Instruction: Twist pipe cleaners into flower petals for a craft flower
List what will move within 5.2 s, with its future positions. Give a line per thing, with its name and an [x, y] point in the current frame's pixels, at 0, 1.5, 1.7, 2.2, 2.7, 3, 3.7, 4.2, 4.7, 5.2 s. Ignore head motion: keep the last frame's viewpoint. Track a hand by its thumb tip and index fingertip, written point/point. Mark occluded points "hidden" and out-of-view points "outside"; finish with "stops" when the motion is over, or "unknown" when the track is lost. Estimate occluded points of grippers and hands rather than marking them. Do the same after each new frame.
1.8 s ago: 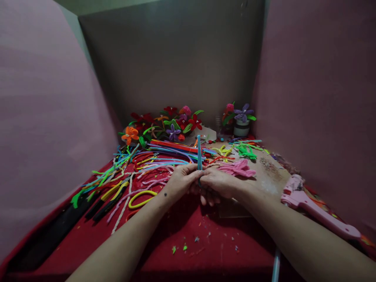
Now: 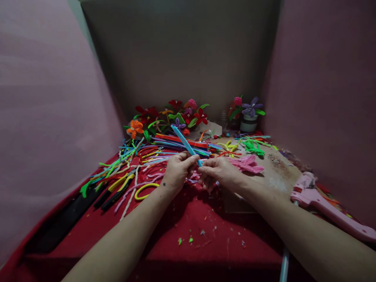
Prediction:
light blue pipe cleaner: [192, 153] [196, 155] [196, 155] [197, 156] [201, 160] [205, 162] [200, 161] stops
left hand: [201, 156]/[196, 164] [203, 158]/[196, 165] [203, 159]/[197, 166] [202, 158]/[196, 168] [201, 162]/[204, 162] [203, 167]/[202, 170] [200, 160]/[199, 162] [201, 163]/[199, 167] stops
right hand: [196, 171]/[200, 175] [202, 166]/[200, 168] [201, 166]/[200, 168] [202, 164]/[204, 167] [205, 165]/[206, 167] [205, 170]/[208, 173] [203, 165]/[203, 170] [201, 166]/[203, 173] [200, 167]/[201, 174] [200, 166]/[200, 170]

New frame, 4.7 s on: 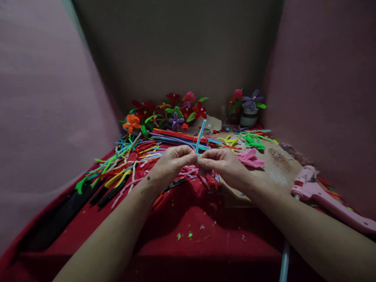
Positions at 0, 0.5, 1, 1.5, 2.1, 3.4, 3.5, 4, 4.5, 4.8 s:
light blue pipe cleaner: [197, 155] [197, 157] [197, 159] [200, 159] [201, 161] [201, 162] [200, 162] [200, 162] [201, 158] [201, 158]
left hand: [198, 155]/[195, 162] [198, 157]/[195, 163] [198, 160]/[194, 165] [200, 158]/[196, 163] [198, 160]/[199, 165] [202, 169]/[199, 171] [202, 170]/[199, 172] [201, 171]/[198, 172] [202, 170]/[196, 174] [202, 156]/[198, 160]
right hand: [198, 161]/[199, 168] [199, 160]/[198, 164] [199, 161]/[197, 165] [198, 164]/[202, 168] [201, 166]/[205, 170] [202, 167]/[202, 167] [201, 167]/[202, 167] [198, 165]/[200, 163] [204, 157]/[207, 159] [202, 159]/[206, 163]

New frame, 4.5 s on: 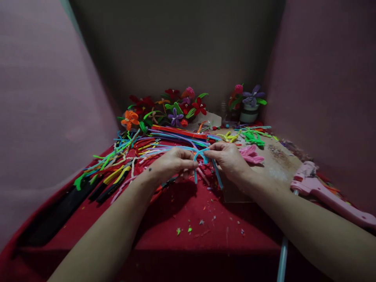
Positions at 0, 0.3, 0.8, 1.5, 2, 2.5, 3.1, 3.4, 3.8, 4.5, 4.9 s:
left hand: [201, 165]/[195, 170] [202, 151]/[197, 156] [202, 154]/[200, 158] [204, 153]/[201, 166] [209, 161]/[204, 157] [212, 162]/[209, 162] [210, 156]/[207, 157] [204, 154]/[201, 156] [200, 151]/[194, 153] [202, 153]/[198, 152] [203, 154]/[200, 153]
right hand: [203, 152]/[207, 155] [201, 155]/[206, 159] [201, 157]/[206, 160] [201, 153]/[205, 156] [200, 155]/[202, 155] [202, 150]/[204, 150] [206, 149]/[208, 149] [203, 150]/[204, 152] [197, 165]/[200, 168] [206, 143]/[212, 146] [205, 145]/[210, 149]

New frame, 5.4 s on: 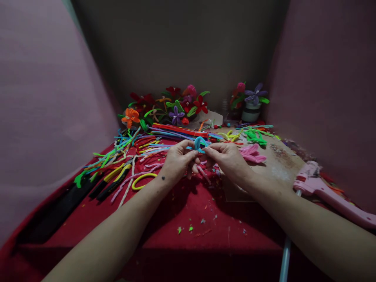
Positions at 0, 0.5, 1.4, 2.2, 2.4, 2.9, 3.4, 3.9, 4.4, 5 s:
light blue pipe cleaner: [200, 145] [205, 153] [207, 149] [209, 149] [207, 153] [206, 152] [204, 151] [204, 150] [206, 149] [208, 150]
left hand: [203, 151]/[201, 149] [209, 160]/[206, 158] [208, 157]/[206, 151] [208, 157]/[207, 155] [206, 157]/[201, 162] [201, 155]/[199, 157] [204, 157]/[204, 159] [200, 158]/[202, 159] [198, 157]/[204, 157] [201, 156]/[206, 157]
right hand: [202, 148]/[201, 158] [204, 144]/[205, 150] [207, 144]/[206, 151] [207, 142]/[210, 151] [204, 144]/[207, 152] [203, 146]/[206, 154] [202, 151]/[202, 158] [203, 155]/[202, 158] [205, 156]/[204, 157] [206, 155]/[205, 157]

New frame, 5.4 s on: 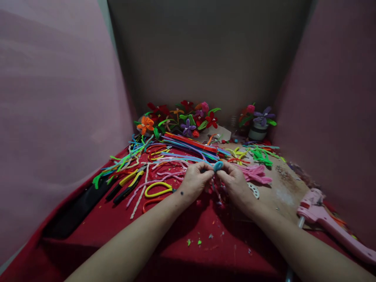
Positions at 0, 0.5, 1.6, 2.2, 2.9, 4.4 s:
light blue pipe cleaner: [217, 167] [216, 163] [213, 174] [212, 173] [210, 177] [210, 178]
left hand: [216, 173]/[215, 173] [216, 171]/[213, 170] [212, 170]/[216, 168] [211, 170]/[209, 174] [212, 172]/[210, 179] [215, 171]/[211, 172]
right hand: [217, 174]/[215, 173] [215, 169]/[216, 172] [211, 177]/[211, 179] [210, 177]/[211, 182] [213, 177]/[210, 181] [207, 180]/[213, 182]

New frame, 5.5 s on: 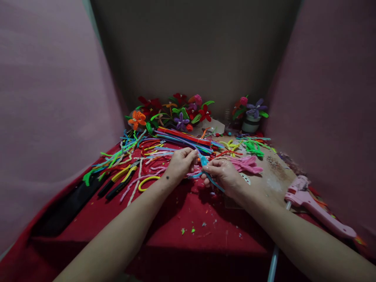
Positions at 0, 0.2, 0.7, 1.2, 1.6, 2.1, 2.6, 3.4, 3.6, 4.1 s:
light blue pipe cleaner: [204, 163] [207, 158] [214, 154] [212, 157] [209, 157] [209, 157] [208, 159] [206, 164] [204, 169] [203, 176]
left hand: [201, 152]/[199, 161] [206, 166]/[202, 170] [200, 149]/[196, 153] [213, 172]/[209, 176] [209, 159]/[204, 163] [212, 160]/[205, 165] [209, 161]/[205, 162] [207, 163]/[208, 161] [205, 164]/[208, 162] [204, 172]/[205, 172]
right hand: [202, 167]/[206, 169] [206, 162]/[208, 166] [210, 155]/[216, 161] [209, 159]/[215, 167] [207, 161]/[209, 167] [207, 163]/[211, 169] [206, 165]/[210, 171] [205, 172]/[209, 175] [205, 176]/[208, 176] [204, 182]/[207, 181]

